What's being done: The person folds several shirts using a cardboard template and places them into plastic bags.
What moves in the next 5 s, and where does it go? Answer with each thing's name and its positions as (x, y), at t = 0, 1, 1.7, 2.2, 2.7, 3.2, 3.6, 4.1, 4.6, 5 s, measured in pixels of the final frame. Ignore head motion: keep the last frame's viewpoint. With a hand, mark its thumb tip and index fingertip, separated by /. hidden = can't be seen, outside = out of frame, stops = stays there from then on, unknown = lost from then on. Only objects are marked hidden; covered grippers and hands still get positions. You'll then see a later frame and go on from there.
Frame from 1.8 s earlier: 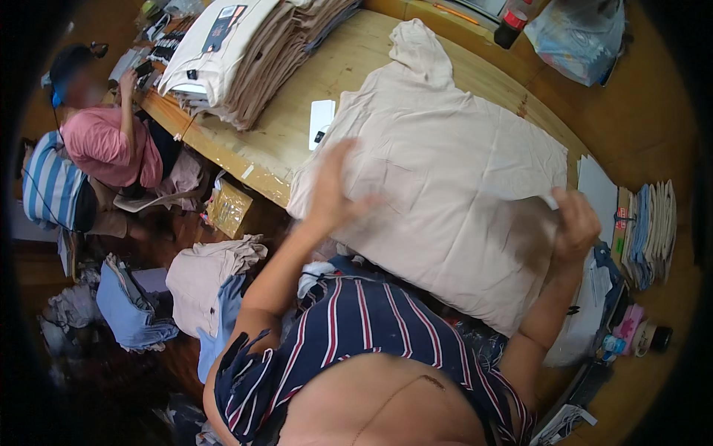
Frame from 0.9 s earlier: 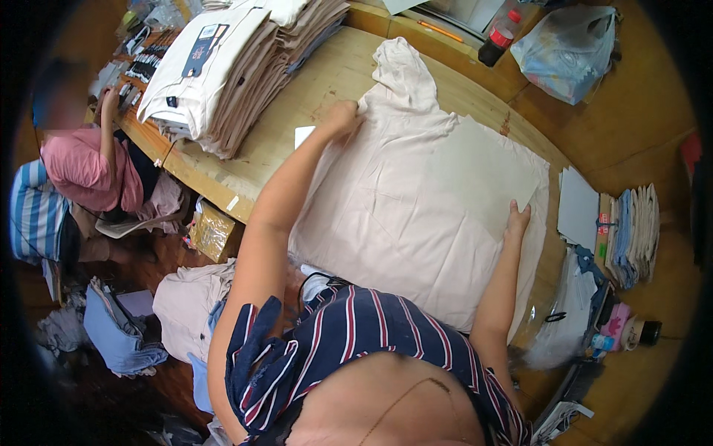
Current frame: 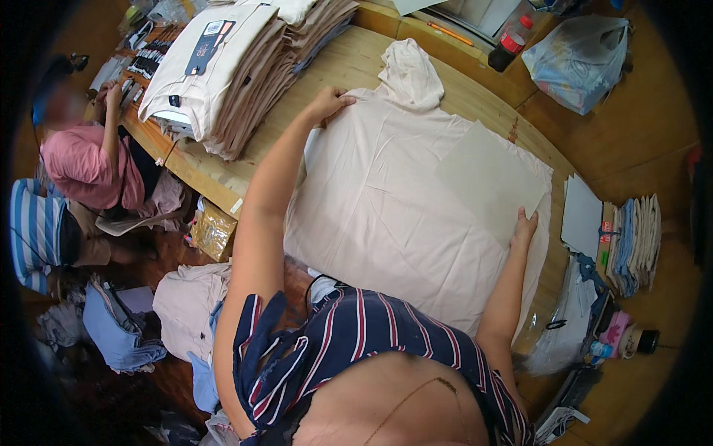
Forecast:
pale pink long-sleeved shirt: (418, 201) (418, 210) (455, 209) (455, 209) (455, 209) (447, 211) (460, 241) (430, 244) (426, 227) (426, 241)
cardboard template sheet: (490, 181) (519, 184) (379, 201) (377, 202) (370, 218) stops
left hand: (357, 102)/(350, 104) (346, 108)/(333, 102) (296, 204)/(296, 190) (323, 238)/(320, 222) (314, 222)/(311, 209) (389, 90)/(389, 93) (326, 194)/(341, 160) (316, 234)/(324, 205) (322, 235)/(330, 208) (312, 234)/(318, 196)
right hand: (521, 206)/(528, 204) (545, 211)/(553, 212) (424, 222)/(435, 210) (416, 226)/(428, 214) (511, 197)/(518, 187) (556, 171)/(562, 167) (548, 271)/(550, 263) (533, 252)/(535, 244) (403, 92)/(393, 85) (428, 324)/(415, 300)

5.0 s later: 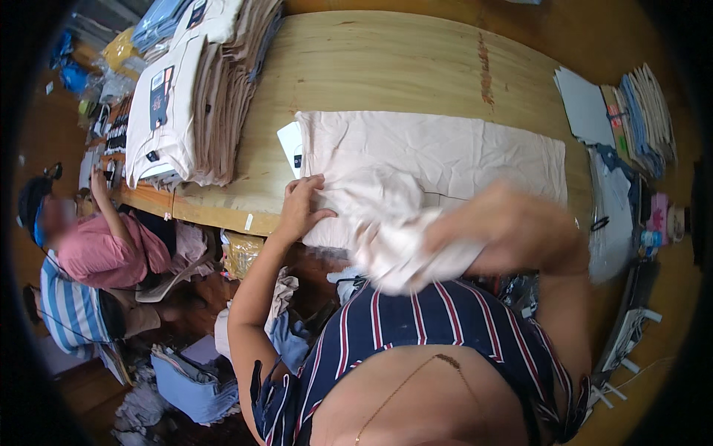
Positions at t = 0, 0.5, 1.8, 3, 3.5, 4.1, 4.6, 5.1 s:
pale pink long-sleeved shirt: (429, 178) (461, 196) (477, 204) (483, 168) (445, 163) (434, 163) (442, 163) (468, 172)
left hand: (330, 216)/(321, 178) (339, 149)/(334, 107) (328, 286)/(334, 265) (453, 212)/(468, 187) (307, 207)/(296, 192) (326, 190)/(317, 157) (320, 189)/(308, 150) (401, 169)/(403, 139)
right hand: (456, 264)/(433, 242) (530, 165)/(532, 154) (552, 274)/(551, 261) (542, 178)/(559, 157) (354, 182)/(334, 174) (426, 51)/(438, 48) (543, 144)/(546, 139) (553, 179)/(561, 164)

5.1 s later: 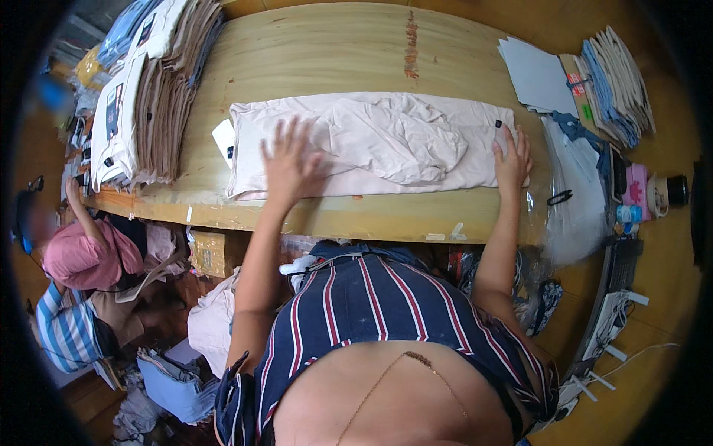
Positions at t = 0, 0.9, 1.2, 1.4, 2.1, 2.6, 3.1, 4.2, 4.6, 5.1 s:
pale pink long-sleeved shirt: (373, 145) (341, 150) (318, 148) (318, 150) (321, 152) (348, 162) (331, 173) (347, 174) (349, 174) (371, 171)
left hand: (314, 153)/(310, 123) (389, 141)/(387, 117) (365, 161)/(364, 138) (404, 192)/(413, 160) (418, 126)/(418, 105) (435, 119)/(434, 106) (446, 166)/(434, 127) (407, 202)/(406, 179) (289, 203)/(284, 199) (306, 135)/(306, 129)
right hand: (496, 145)/(502, 129) (448, 161)/(453, 145) (389, 195)/(381, 178) (424, 195)/(422, 176) (437, 152)/(435, 143) (434, 150)/(440, 144) (470, 163)/(472, 152) (479, 122)/(471, 113) (332, 109)/(336, 104) (405, 110)/(396, 107)

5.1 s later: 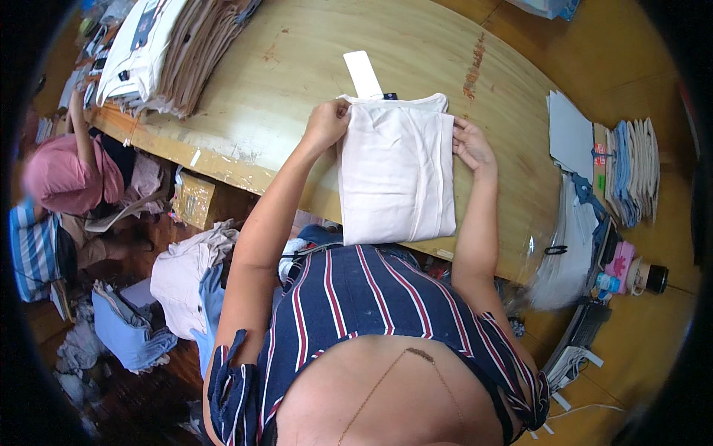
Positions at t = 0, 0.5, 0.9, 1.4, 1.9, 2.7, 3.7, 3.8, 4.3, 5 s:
pale pink long-sleeved shirt: (397, 169) (397, 169) (388, 152) (387, 142) (386, 142) (386, 140) (391, 143) (391, 143) (391, 133) (415, 147)
left hand: (347, 114)/(347, 108) (339, 101)/(346, 106) (350, 75)/(353, 75) (419, 160)/(421, 154) (403, 220)/(392, 218) (397, 213)/(388, 211) (393, 113)/(395, 89) (388, 105)/(386, 82) (370, 69)/(354, 62) (345, 208)/(361, 197)
right hand: (450, 124)/(441, 118) (447, 105)/(442, 104) (446, 99)/(446, 98) (419, 97)/(418, 88) (417, 206)/(418, 204) (402, 210)/(402, 211) (397, 116)/(412, 92) (414, 109)/(433, 93) (438, 90)/(448, 88) (444, 229)/(435, 219)

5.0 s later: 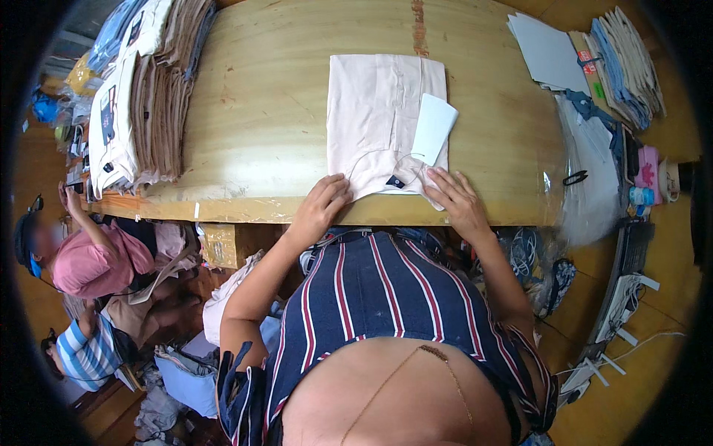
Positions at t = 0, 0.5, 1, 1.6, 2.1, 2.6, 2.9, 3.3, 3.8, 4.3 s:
pale pink long-sleeved shirt: (387, 125) (388, 125) (390, 128) (385, 147) (89, 114) (81, 79) (144, 27) (154, 25) hidden hidden
left hand: (340, 207)/(350, 192) (371, 218)/(383, 193) (338, 197)/(331, 179) (345, 203)/(339, 190) (80, 190)/(85, 185) (66, 126)/(71, 128) (124, 63)/(116, 66) outside outside (488, 93)/(506, 72)
right hand: (445, 195)/(433, 189) (442, 137)/(422, 131) (415, 82)/(410, 64) (433, 167)/(420, 152) (113, 117)/(117, 93) (99, 60)/(104, 44) (164, 21)/(166, 15) (165, 22)/outside (448, 322)/(456, 328) (434, 397)/(427, 394)

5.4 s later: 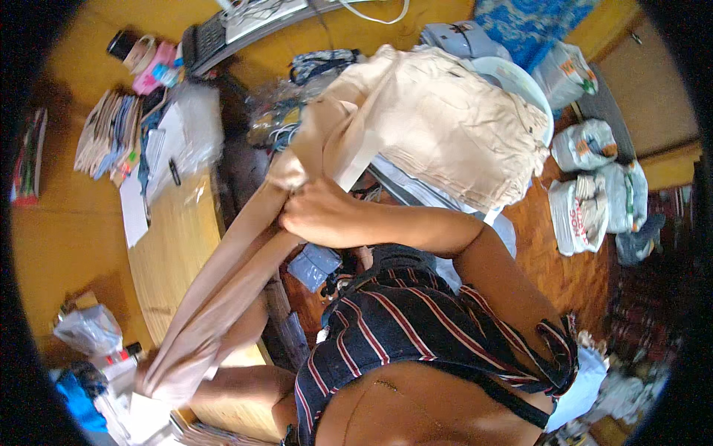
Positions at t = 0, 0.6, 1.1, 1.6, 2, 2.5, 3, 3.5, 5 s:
pale pink long-sleeved shirt: (284, 195) (270, 409) (207, 354) (221, 325) (217, 323) (213, 304) (217, 312) stops
black thread snips: (175, 172) (175, 172) (175, 172) (175, 172) (175, 172) (194, 145) (180, 241) (223, 343) (229, 354)
left hand: (174, 313)/(167, 310) (192, 405)/(181, 396) (184, 399)/(172, 399) (252, 402)/(242, 400) (239, 372)/(234, 370) (244, 361)/(235, 359) (241, 356)/(232, 356) (230, 354)/(229, 354) (235, 360)/(232, 359)
right hand: (302, 224)/(305, 221) (186, 169)/(176, 149) (144, 262)/(124, 251) (178, 256)/(173, 254) (219, 339)/(217, 343) (199, 135)/(199, 125) (174, 231)/(168, 224) (234, 339)/(227, 334) (238, 347)/(233, 346)

